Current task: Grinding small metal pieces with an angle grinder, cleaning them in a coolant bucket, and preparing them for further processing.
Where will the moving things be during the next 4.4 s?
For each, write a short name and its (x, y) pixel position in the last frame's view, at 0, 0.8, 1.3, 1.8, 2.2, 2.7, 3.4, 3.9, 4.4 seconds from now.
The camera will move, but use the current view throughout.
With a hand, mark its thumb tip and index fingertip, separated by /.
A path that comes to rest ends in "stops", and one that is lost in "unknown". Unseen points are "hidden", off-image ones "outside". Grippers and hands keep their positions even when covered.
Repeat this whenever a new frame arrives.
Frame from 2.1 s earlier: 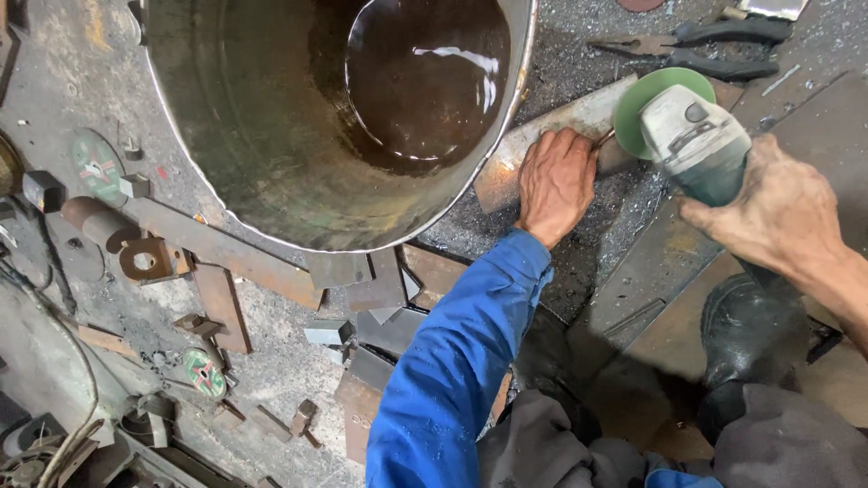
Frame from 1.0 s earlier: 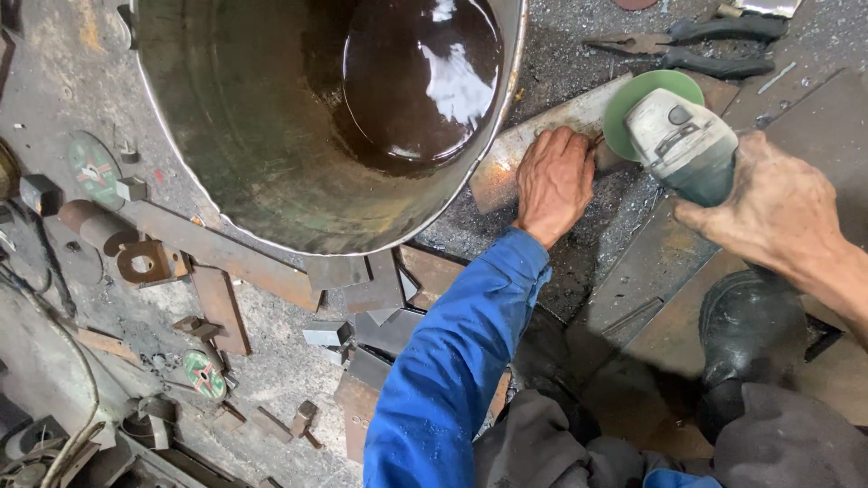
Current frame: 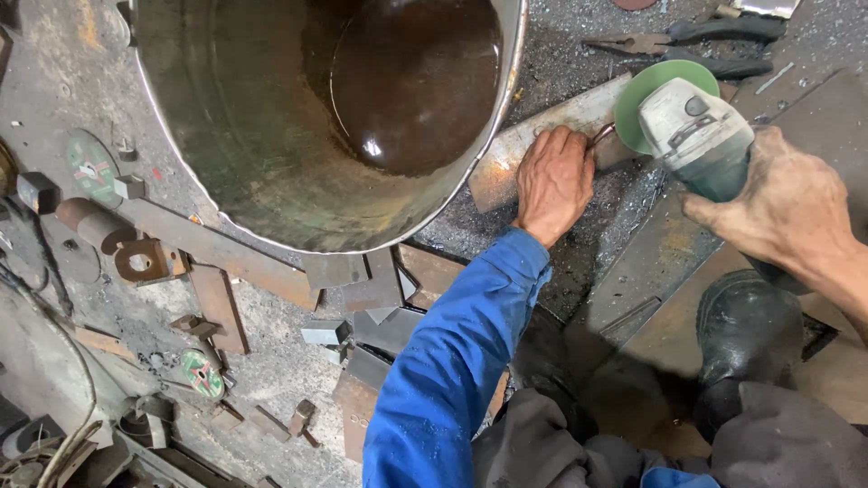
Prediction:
angle grinder with green disc: (709, 155) (716, 152) (788, 167) (845, 178) outside outside outside outside outside
small metal piece: (601, 134) (585, 151) (341, 29) (325, 48) (310, 67) (285, 98) (855, 244) hidden hidden
left hand: (589, 154)/(582, 143) (582, 159)/(573, 152) (338, 66)/(319, 43) (383, 75)/(382, 86) (394, 85)/(389, 94) (286, 135)/(310, 127) outside/(838, 243) outside/(826, 240) outside

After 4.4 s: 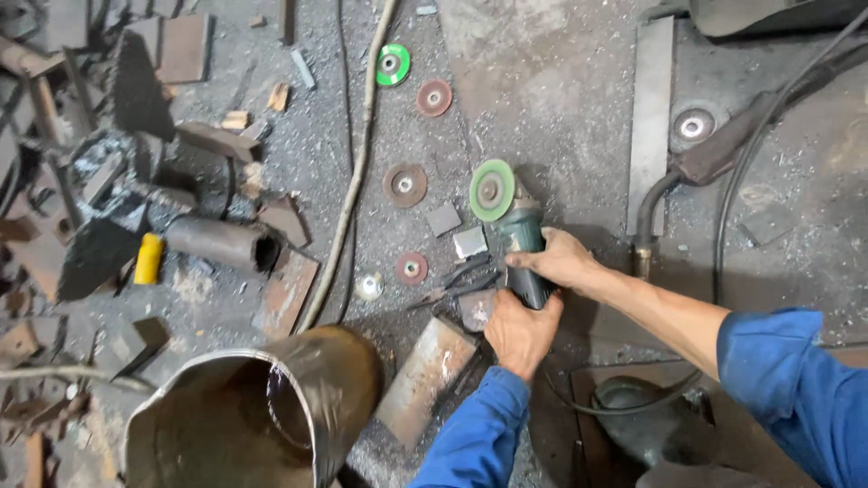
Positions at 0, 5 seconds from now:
metal coolant bucket: (244, 420) outside
right hand: (508, 262)/(528, 245) outside

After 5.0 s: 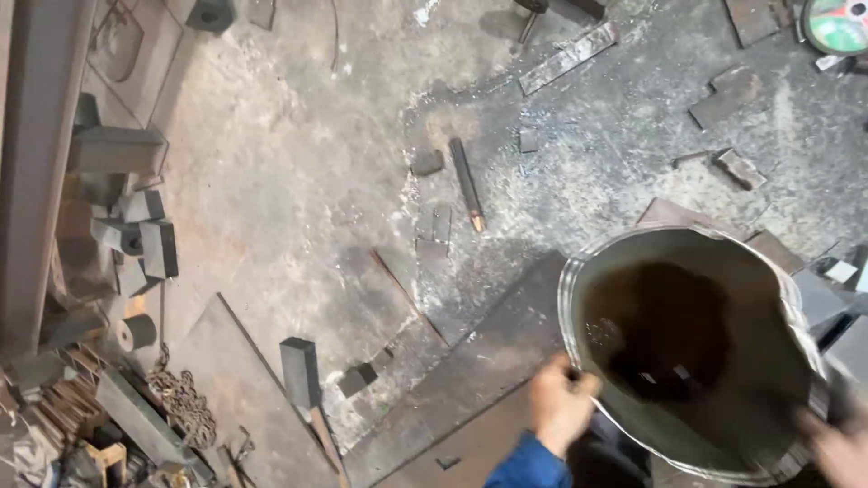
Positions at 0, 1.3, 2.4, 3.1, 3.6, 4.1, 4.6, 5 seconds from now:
small metal piece: hidden outside outside outside (609, 61) hidden hidden hidden
metal coolant bucket: (694, 352) (701, 25) outside stops
pale rectangular sharpening stone: (818, 396) (737, 112) outside outside (586, 47) (601, 8) (610, 33) outside
left hand: (590, 379)/(587, 364) outside outside outside outside outside outside outside
right hand: (793, 407)/(817, 366) (716, 114)/(722, 123) (569, 1)/outside outside (578, 78)/(569, 84) (582, 25)/(597, 22) (602, 43)/(610, 49) outside

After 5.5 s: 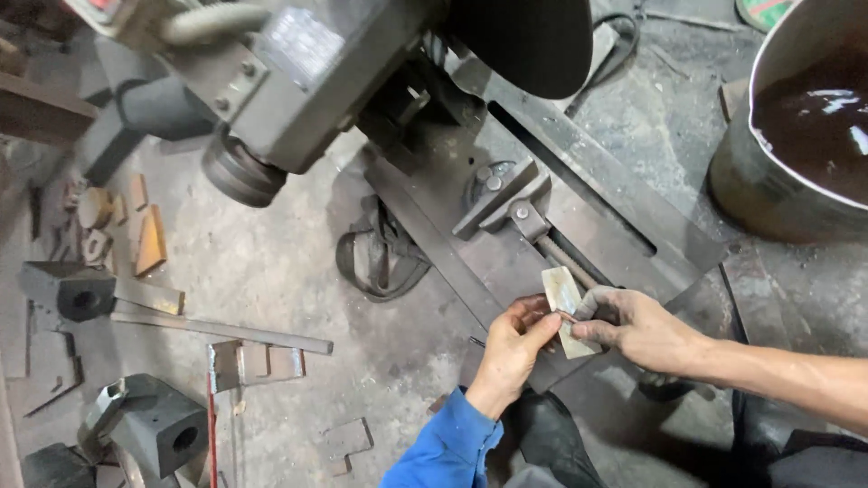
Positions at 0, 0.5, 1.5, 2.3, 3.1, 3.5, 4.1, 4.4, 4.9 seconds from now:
small metal piece: (567, 319) (625, 191) (564, 87) (552, 95) (558, 104) (566, 104) (572, 101) stops
pale rectangular sharpening stone: (570, 310) (435, 298) hidden hidden hidden hidden hidden hidden hidden
left hand: (551, 318)/(551, 299) (435, 307)/(431, 300) (545, 424)/(531, 390) (607, 378)/(584, 343) (557, 411)/(536, 376) (544, 421)/(523, 383) (543, 429)/(522, 389) (543, 432)/(523, 394) (542, 437)/(522, 398)
right hand: (576, 330)/(578, 331) (638, 206)/(633, 205) (576, 97)/(569, 92) (564, 109)/(560, 104) (562, 110)/(562, 101) (571, 105)/(570, 98) (579, 104)/(575, 99) (582, 98)/(578, 101) (583, 107)/(582, 105)

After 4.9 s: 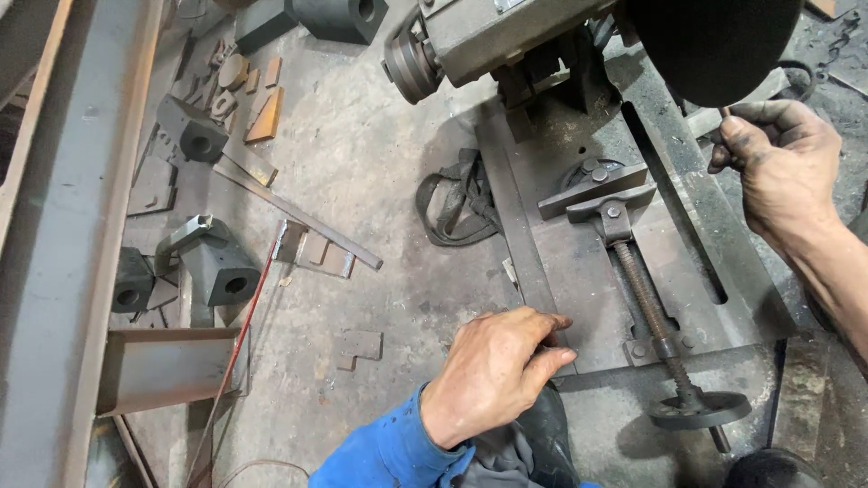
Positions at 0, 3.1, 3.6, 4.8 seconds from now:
small metal piece: (726, 113) hidden (749, 104) (726, 104)
left hand: (571, 357)/(563, 328) (619, 384)/(616, 341) (608, 380)/(603, 339) (608, 377)/(601, 337)

